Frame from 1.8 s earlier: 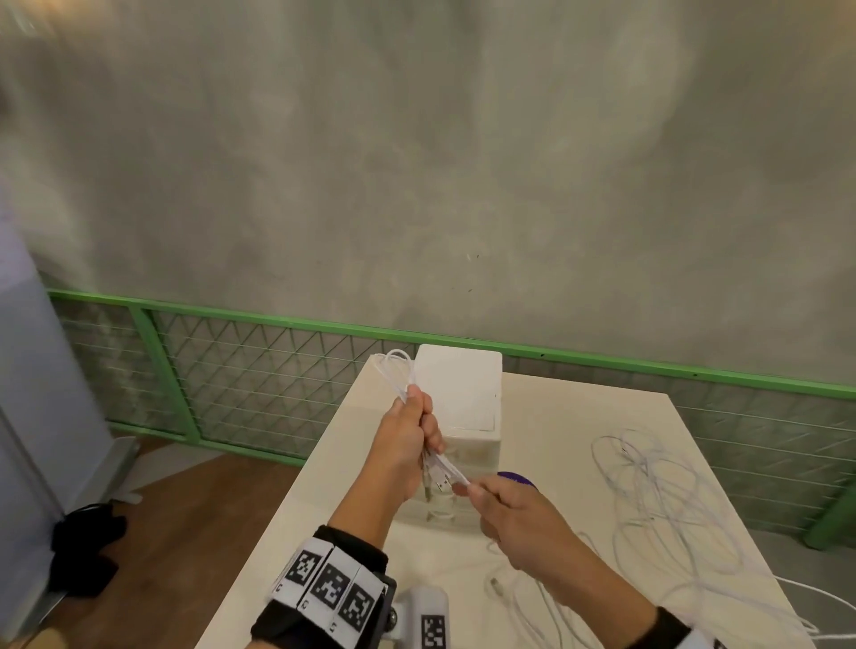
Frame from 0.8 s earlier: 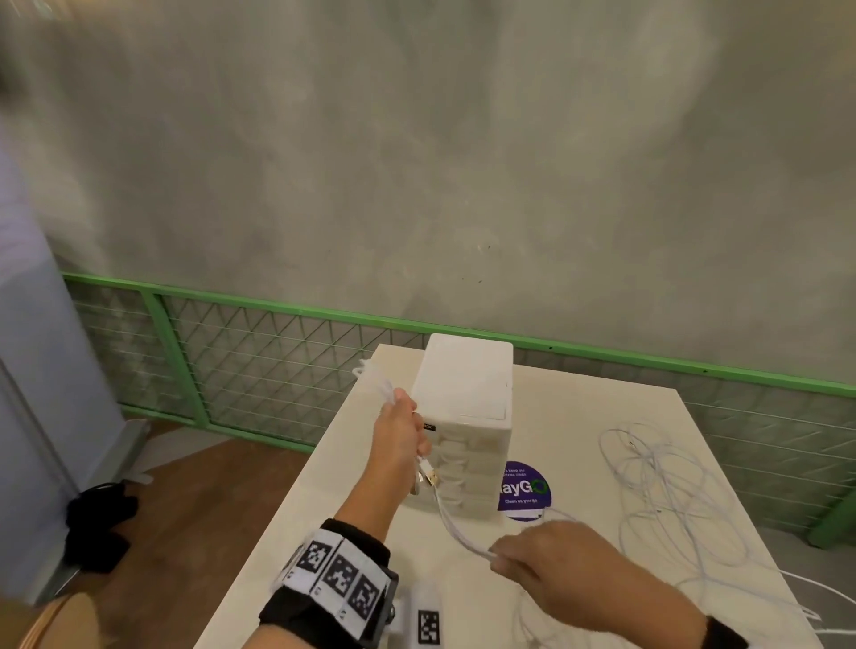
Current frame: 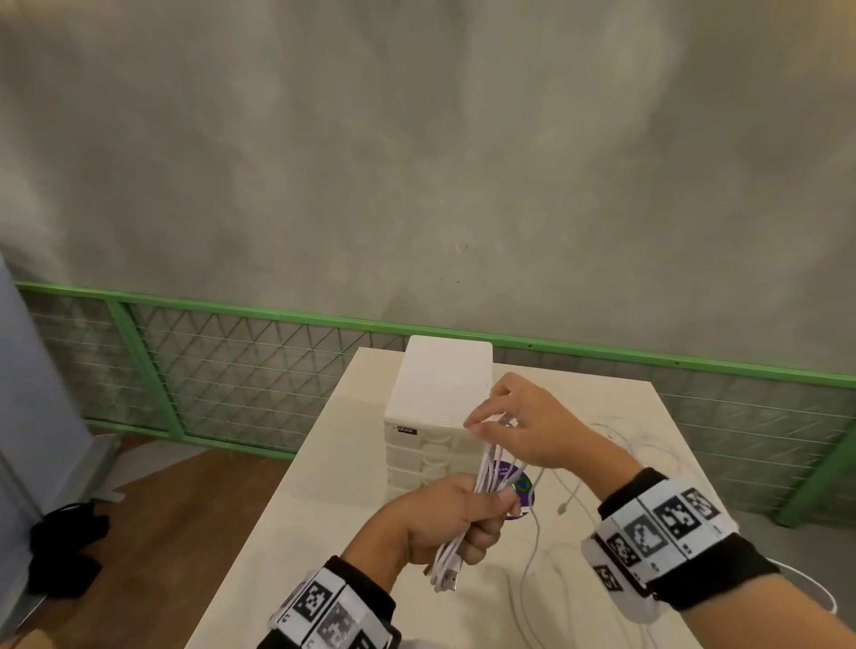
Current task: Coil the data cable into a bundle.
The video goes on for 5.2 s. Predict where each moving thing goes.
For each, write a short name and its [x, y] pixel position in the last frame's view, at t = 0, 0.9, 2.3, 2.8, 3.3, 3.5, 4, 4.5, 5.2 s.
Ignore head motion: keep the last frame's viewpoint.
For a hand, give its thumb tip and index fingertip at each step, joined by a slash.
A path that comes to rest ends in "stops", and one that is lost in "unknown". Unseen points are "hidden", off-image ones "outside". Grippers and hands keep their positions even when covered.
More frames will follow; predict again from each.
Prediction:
white data cable: [481, 492] [485, 498] [502, 511] [463, 521] [427, 527] [441, 515] [455, 560] [455, 543] [443, 533]
left hand: [512, 486]/[507, 510] [518, 454]/[520, 497] [500, 454]/[531, 488] [437, 476]/[450, 493] [421, 459]/[431, 491] [456, 451]/[458, 497] [460, 472]/[489, 549] [483, 500]/[467, 541] [459, 474]/[468, 512]
right hand: [466, 423]/[462, 426] [484, 420]/[517, 427] [509, 481]/[494, 469] [546, 545]/[528, 534] outside/[484, 637] [448, 560]/[448, 550] [460, 546]/[457, 518] [531, 431]/[524, 448] [454, 542]/[445, 491]

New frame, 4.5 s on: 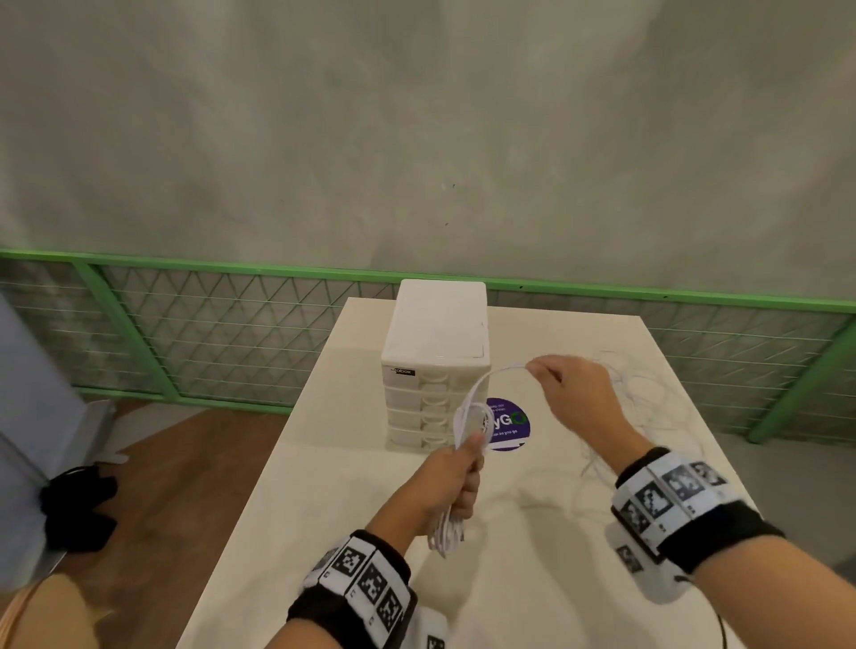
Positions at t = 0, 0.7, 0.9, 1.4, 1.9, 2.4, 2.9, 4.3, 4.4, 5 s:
white data cable: [460, 471] [448, 462] [419, 444] [384, 426] [391, 424] [417, 432] [454, 443] [473, 473] [477, 471] [465, 448]
left hand: [485, 430]/[471, 468] [460, 408]/[471, 442] [409, 391]/[418, 423] [354, 371]/[366, 399] [364, 372]/[378, 405] [384, 357]/[408, 394] [500, 416]/[476, 450] [517, 423]/[515, 458] [511, 412]/[508, 453] [484, 411]/[485, 442]
right hand: [531, 362]/[523, 379] [459, 469]/[448, 424] [499, 481]/[490, 443] [624, 487]/[616, 406] [484, 417]/[462, 416] [476, 567]/[482, 534] [474, 407]/[484, 404] [479, 393]/[509, 395] [463, 385]/[503, 400] [491, 410]/[478, 391]

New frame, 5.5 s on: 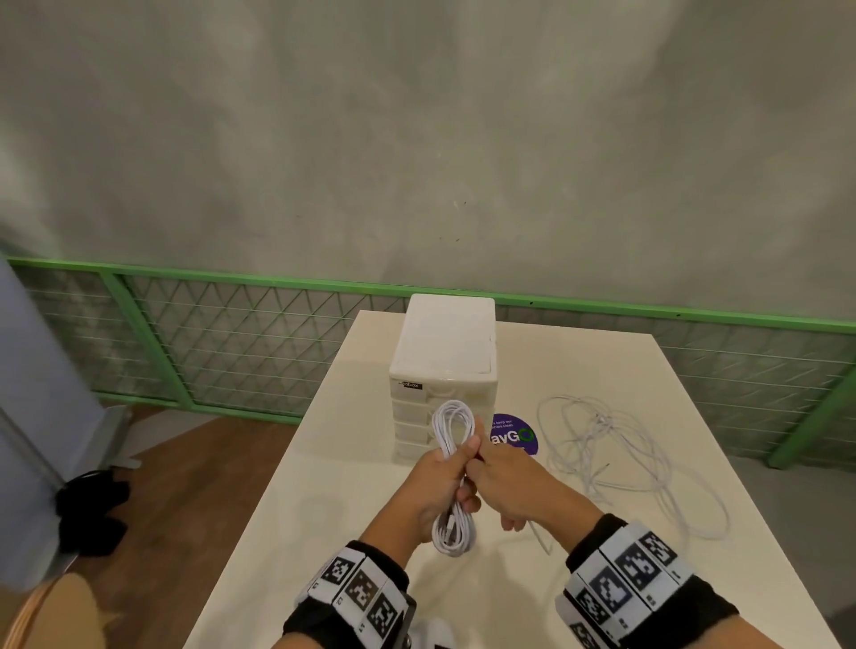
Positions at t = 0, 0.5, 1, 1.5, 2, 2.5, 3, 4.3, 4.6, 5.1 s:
white data cable: [453, 475] [426, 449] [389, 433] [384, 423] [379, 426] [459, 445] [480, 456] [362, 385] [347, 377] [364, 384]
left hand: [477, 433]/[479, 471] [427, 407]/[436, 436] [363, 385]/[370, 409] [364, 371]/[371, 397] [353, 378]/[361, 398] [449, 376]/[498, 430] [492, 485]/[479, 468] [354, 349]/[369, 360] [336, 340]/[347, 351] [363, 346]/[373, 362]
right hand: [471, 453]/[462, 454] [462, 473]/[445, 446] [520, 484]/[509, 464] [572, 454]/[584, 371] [473, 477]/[453, 439] [441, 485]/[459, 470] [506, 399]/[503, 391] [549, 454]/[543, 434] [598, 391]/[607, 415] [614, 342]/[618, 354]

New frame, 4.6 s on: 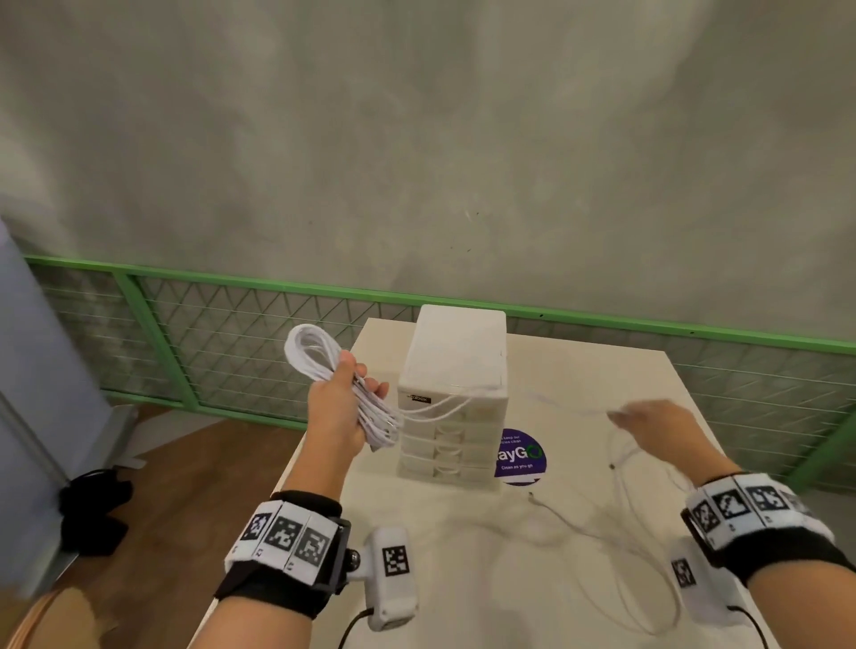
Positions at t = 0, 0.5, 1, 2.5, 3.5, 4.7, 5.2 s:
white data cable: [356, 389] [373, 397] [386, 406] [453, 417] [494, 461] [410, 411] [355, 396]
left hand: [347, 352]/[357, 364] [373, 359]/[383, 376] [390, 367]/[399, 392] [477, 385]/[473, 412] [488, 493]/[475, 470] [423, 365]/[428, 386] [368, 356]/[374, 377]
right hand: [612, 411]/[621, 438] [630, 362]/[634, 375] [590, 362]/[615, 335] [443, 499]/[449, 489] [497, 410]/[507, 406] [513, 445]/[502, 428] [678, 394]/[666, 410]

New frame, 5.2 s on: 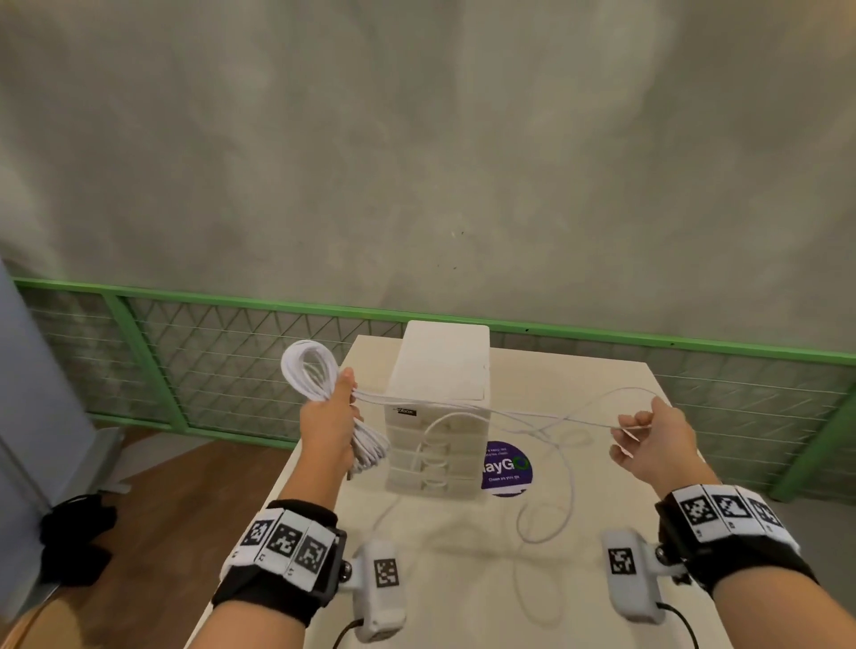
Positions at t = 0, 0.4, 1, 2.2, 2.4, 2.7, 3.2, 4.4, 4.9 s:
white data cable: [341, 408] [269, 394] [344, 387] [249, 344] [334, 368] [416, 403] [403, 407] [465, 481] [434, 459]
left hand: [353, 369]/[358, 390] [267, 358]/[272, 377] [348, 342]/[353, 371] [244, 297]/[257, 313] [338, 318]/[347, 339] [418, 355]/[426, 380] [401, 365]/[415, 363] [497, 516]/[487, 503] [469, 445]/[464, 455]
right hand: [649, 401]/[637, 415] [676, 423]/[668, 418] [479, 454]/[485, 445] [613, 522]/[611, 515] [533, 494]/[527, 440] [440, 440]/[426, 426] [454, 442]/[443, 423] [474, 430]/[476, 427] [521, 389]/[514, 399]

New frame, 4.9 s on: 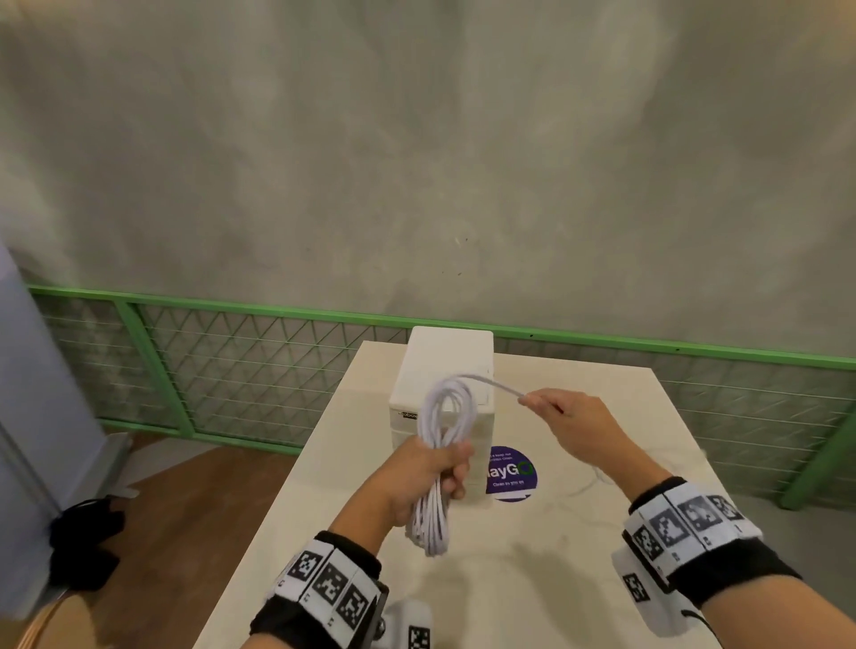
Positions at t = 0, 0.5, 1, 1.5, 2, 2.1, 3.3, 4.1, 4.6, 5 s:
white data cable: [439, 462] [442, 449] [432, 438] [310, 381] [354, 378] [394, 395] [453, 474] [471, 516] [481, 492] [487, 470]
left hand: [473, 448]/[468, 458] [456, 412]/[466, 433] [445, 403]/[459, 409] [303, 342]/[309, 350] [361, 339]/[363, 349] [404, 352]/[409, 363] [462, 387]/[482, 456] [511, 533]/[516, 508] [515, 509]/[511, 478] [471, 482]/[457, 460]
right hand: [524, 393]/[517, 403] [464, 462]/[450, 414] [466, 466]/[446, 438] [560, 494]/[563, 486] [588, 531]/[560, 488] [507, 475]/[485, 425] [445, 527]/[460, 468] [452, 450]/[489, 456] [477, 424]/[523, 442] [484, 411]/[522, 440]

